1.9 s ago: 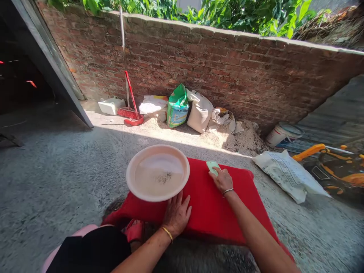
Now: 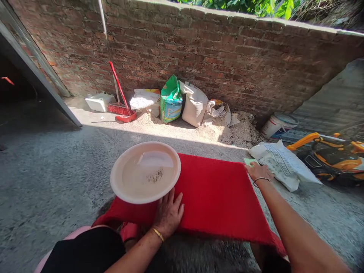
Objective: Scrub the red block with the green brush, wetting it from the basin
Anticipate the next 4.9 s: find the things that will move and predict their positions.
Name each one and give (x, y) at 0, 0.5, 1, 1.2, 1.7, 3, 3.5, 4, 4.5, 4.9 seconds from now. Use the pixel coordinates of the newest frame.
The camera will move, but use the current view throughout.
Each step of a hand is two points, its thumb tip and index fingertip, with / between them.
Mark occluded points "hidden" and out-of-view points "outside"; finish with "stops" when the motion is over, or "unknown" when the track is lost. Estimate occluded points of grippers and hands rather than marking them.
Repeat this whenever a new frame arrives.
light green scrub brush: (251, 163) (191, 161) (274, 186) (240, 176) (277, 200) (205, 187) (179, 200) (171, 205) (162, 204) (188, 216)
left hand: (181, 204)/(181, 194) (181, 204)/(181, 194) (180, 203)/(181, 193) (180, 202)/(180, 193) (182, 204)/(182, 194) (184, 260)/(182, 259) (165, 261)/(167, 257) (156, 219)/(153, 209) (153, 219)/(151, 201) (181, 239)/(179, 215)
right hand: (244, 163)/(249, 163) (190, 167)/(193, 161) (266, 187)/(270, 186) (236, 183)/(239, 178) (268, 199)/(273, 198) (197, 192)/(208, 191) (174, 202)/(182, 204) (179, 196)/(185, 191) (167, 201)/(173, 196) (195, 214)/(199, 208)

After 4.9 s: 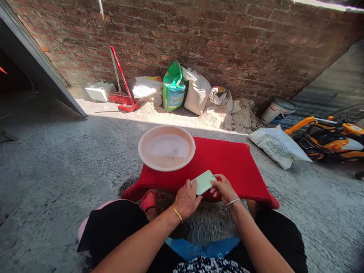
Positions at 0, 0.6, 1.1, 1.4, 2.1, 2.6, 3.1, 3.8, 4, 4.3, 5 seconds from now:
light green scrub brush: (204, 182) (211, 176) (196, 172) (223, 175) (218, 165) (204, 164) (283, 188) (271, 201) (284, 206) (194, 194) (240, 203)
left hand: (200, 197)/(197, 182) (203, 189)/(205, 186) (190, 182)/(193, 179) (193, 182)/(196, 179) (194, 181)/(199, 178) (191, 183)/(188, 171) (193, 185)/(192, 174) (193, 185)/(192, 173) (191, 183)/(192, 175) (186, 176)/(188, 173) (170, 166)/(173, 162)
right hand: (209, 180)/(212, 177) (205, 178)/(216, 165) (191, 176)/(196, 165) (219, 179)/(223, 170) (216, 172)/(217, 164) (204, 169)/(205, 161) (274, 186)/(281, 185) (265, 204)/(270, 199) (270, 203)/(280, 202) (193, 203)/(197, 194) (232, 206)/(239, 202)

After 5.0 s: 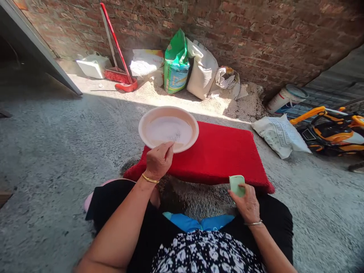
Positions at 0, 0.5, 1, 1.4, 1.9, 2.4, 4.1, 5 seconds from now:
light green scrub brush: (237, 186) (189, 172) (260, 184) (246, 178) (263, 184) (271, 186) (234, 198) (212, 202)
left hand: (172, 148)/(175, 144) (171, 145)/(173, 141) (176, 148)/(179, 143) (197, 160)/(200, 158) (197, 159)/(199, 158) (197, 159)/(199, 157) (196, 162)/(196, 160) (184, 164)/(183, 164)
right hand: (230, 189)/(237, 185) (192, 182)/(191, 173) (249, 187)/(256, 184) (242, 185)/(247, 180) (257, 184)/(264, 185) (266, 185)/(272, 188) (239, 188)/(237, 189) (211, 200)/(214, 200)

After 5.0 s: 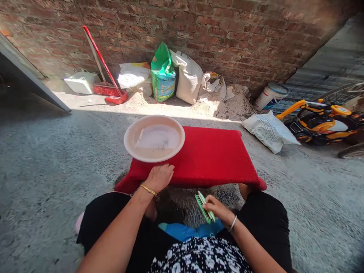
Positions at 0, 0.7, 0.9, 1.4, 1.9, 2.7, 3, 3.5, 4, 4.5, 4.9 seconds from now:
light green scrub brush: (205, 207) (178, 166) (225, 161) (225, 163) (209, 155) (190, 152) (253, 155) (203, 162) (232, 148) (202, 142) (257, 151)
left hand: (172, 171)/(172, 171) (160, 173)/(158, 177) (166, 174)/(164, 177) (166, 158)/(160, 146) (172, 158)/(171, 148) (168, 156)/(168, 156) stops
right hand: (204, 205)/(207, 205) (179, 175)/(180, 167) (223, 168)/(225, 162) (221, 170)/(223, 163) (208, 161)/(208, 155) (193, 159)/(193, 153) (249, 160)/(252, 157) (204, 170)/(203, 163) (230, 153)/(232, 149) (202, 147)/(203, 142) (251, 152)/(255, 150)

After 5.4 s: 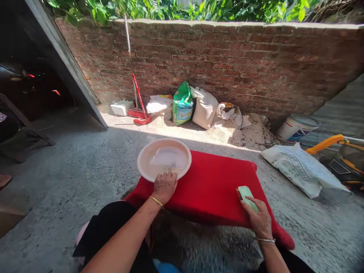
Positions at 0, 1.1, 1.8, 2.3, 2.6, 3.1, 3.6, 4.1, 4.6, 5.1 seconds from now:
left hand: (175, 180)/(174, 178) (167, 182)/(167, 184) (168, 174)/(167, 176) (184, 153)/(184, 159) (222, 166)/(219, 171) (182, 152)/(180, 155) unknown

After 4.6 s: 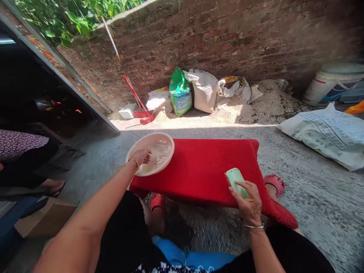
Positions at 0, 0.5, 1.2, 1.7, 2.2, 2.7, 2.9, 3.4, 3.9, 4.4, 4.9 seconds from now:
light green scrub brush: (237, 183) (241, 182) (245, 181) (240, 181) (195, 171) (192, 164) (201, 164) (197, 181) (231, 186) (287, 212) (185, 142)
left hand: (154, 147)/(153, 151) (198, 159)/(193, 168) (200, 173)/(198, 178) (180, 197)/(181, 176) (182, 195)/(179, 175) (181, 193)/(180, 175) (181, 192)/(180, 175) (181, 193)/(180, 174) (180, 193)/(180, 174) (183, 196)/(181, 176) (184, 204)/(189, 180)

